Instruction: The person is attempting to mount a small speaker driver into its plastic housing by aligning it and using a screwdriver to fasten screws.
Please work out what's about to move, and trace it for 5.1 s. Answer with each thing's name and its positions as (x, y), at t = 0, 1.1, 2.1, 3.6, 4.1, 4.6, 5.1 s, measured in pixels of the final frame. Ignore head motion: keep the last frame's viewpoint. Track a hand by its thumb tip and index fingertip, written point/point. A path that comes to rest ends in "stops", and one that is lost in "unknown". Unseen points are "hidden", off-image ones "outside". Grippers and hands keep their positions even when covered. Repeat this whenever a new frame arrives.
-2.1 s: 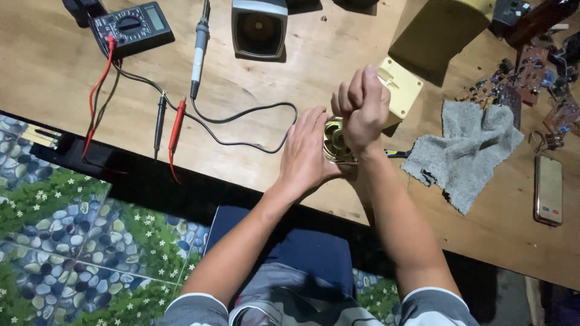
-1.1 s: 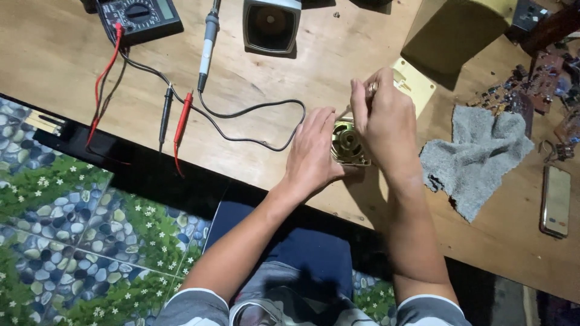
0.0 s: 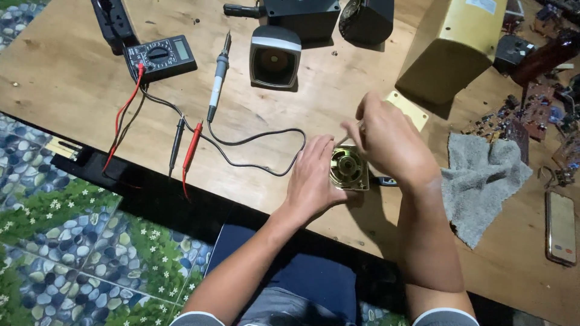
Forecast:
left hand: (345, 197)/(333, 143) (348, 197)/(334, 144) (354, 199)/(333, 142) (347, 197)/(322, 151) stops
right hand: (349, 127)/(359, 124) (346, 132)/(355, 122) (354, 142)/(353, 126) (352, 138)/(351, 127) (337, 134)/(354, 122) (346, 136)/(350, 124) (337, 144)/(347, 125)

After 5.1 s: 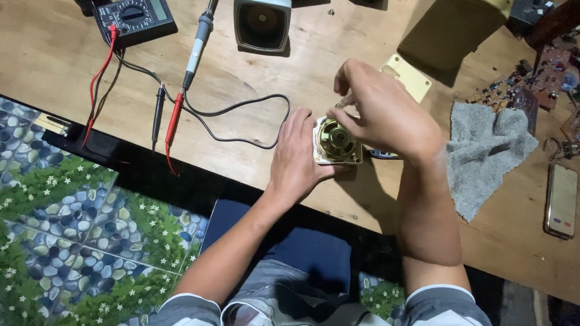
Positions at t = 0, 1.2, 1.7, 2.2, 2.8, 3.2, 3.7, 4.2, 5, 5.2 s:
left hand: (343, 169)/(315, 121) (342, 171)/(314, 119) (347, 169)/(314, 120) (343, 170)/(314, 121) (347, 168)/(316, 121) (342, 170)/(321, 121) (337, 172)/(323, 131) stops
right hand: (330, 113)/(341, 91) (340, 95)/(352, 84) (339, 106)/(344, 92) (337, 94)/(354, 83) (340, 105)/(344, 93) (338, 98)/(347, 86) (329, 100)/(344, 85) (340, 87)/(359, 84) (344, 105)/(350, 90) (334, 95)/(356, 82)

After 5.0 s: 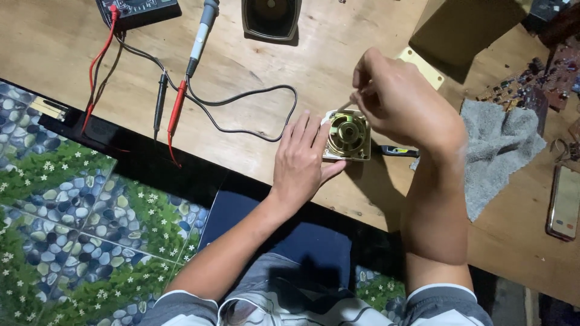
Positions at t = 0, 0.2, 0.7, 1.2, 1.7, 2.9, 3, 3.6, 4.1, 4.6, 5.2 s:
clear-handled tester screwdriver: (352, 101) (356, 97) (355, 98) (357, 96) (353, 103) (361, 95) (353, 102) (361, 94) (348, 97) (339, 100) (340, 95)
right hand: (354, 98)/(361, 83) (344, 88)/(367, 74) (353, 98)/(358, 84) (342, 96)/(361, 79) (359, 99)/(359, 84) (343, 99)/(362, 79) (351, 87)/(367, 77) (344, 99)/(359, 79) (353, 69)/(352, 67) (338, 116)/(345, 108) (338, 116)/(347, 112)

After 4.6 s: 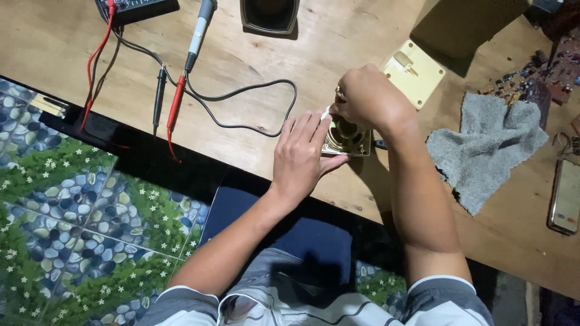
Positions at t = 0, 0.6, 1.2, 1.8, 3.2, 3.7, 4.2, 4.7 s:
small brass speaker driver in cream plastic frame: (347, 132) (347, 133) (347, 130) (349, 135) (309, 123) (327, 134) stops
clear-handled tester screwdriver: (340, 93) (341, 89) (349, 58) (409, 93) (400, 85) (392, 95) (371, 93) (362, 98)
left hand: (347, 157)/(329, 119) (351, 155)/(327, 117) (349, 153)/(327, 118) (357, 172)/(325, 97) (333, 145)/(286, 93) (347, 153)/(312, 110) stops
right hand: (339, 110)/(346, 101) (339, 110)/(349, 105) (348, 66)/(352, 60) (401, 57)/(399, 74) (387, 85)/(405, 75) (380, 82)/(409, 69) (372, 84)/(384, 66) (356, 91)/(368, 71)

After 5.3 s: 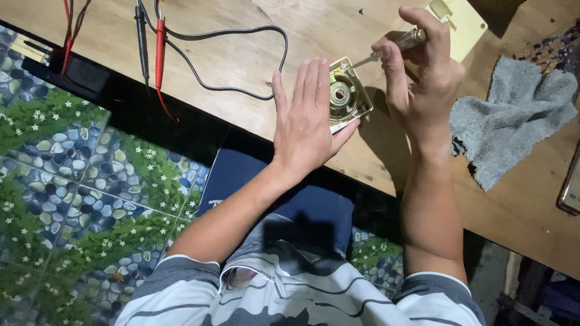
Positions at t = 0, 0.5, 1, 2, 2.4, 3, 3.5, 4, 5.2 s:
clear-handled tester screwdriver: (391, 49) (389, 49) (384, 58) (377, 58) (374, 52) (375, 45) (377, 43) (377, 47) hidden
right hand: (388, 39)/(404, 14) (382, 38)/(399, 32) (380, 43)/(408, 45) (380, 62)/(386, 49) (378, 56)/(373, 46) (376, 55)/(375, 38) (370, 34)/(392, 19) (376, 58)/(378, 39) outside

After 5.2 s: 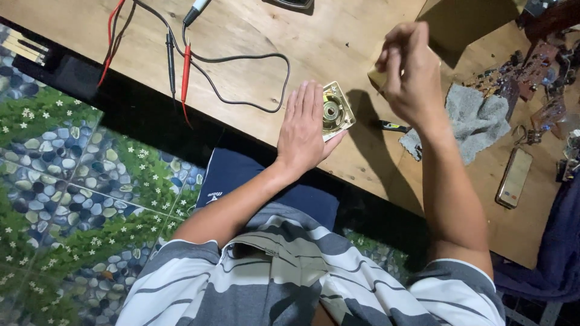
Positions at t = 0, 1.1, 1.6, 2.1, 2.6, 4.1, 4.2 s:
small metal screw: hidden (372, 169) (364, 132) (356, 92) (346, 48) stops
left hand: (347, 130)/(319, 86) (345, 129)/(317, 86) (346, 133)/(320, 86) (345, 129)/(318, 87) (340, 137)/(319, 87) (350, 142)/(328, 98) (350, 141)/(329, 93)
right hand: (396, 47)/(391, 41) (369, 174)/(374, 172) (361, 125)/(365, 128) (349, 50)/(352, 50) (334, 120)/(344, 106) (397, 91)/(413, 79) (390, 91)/(406, 79)

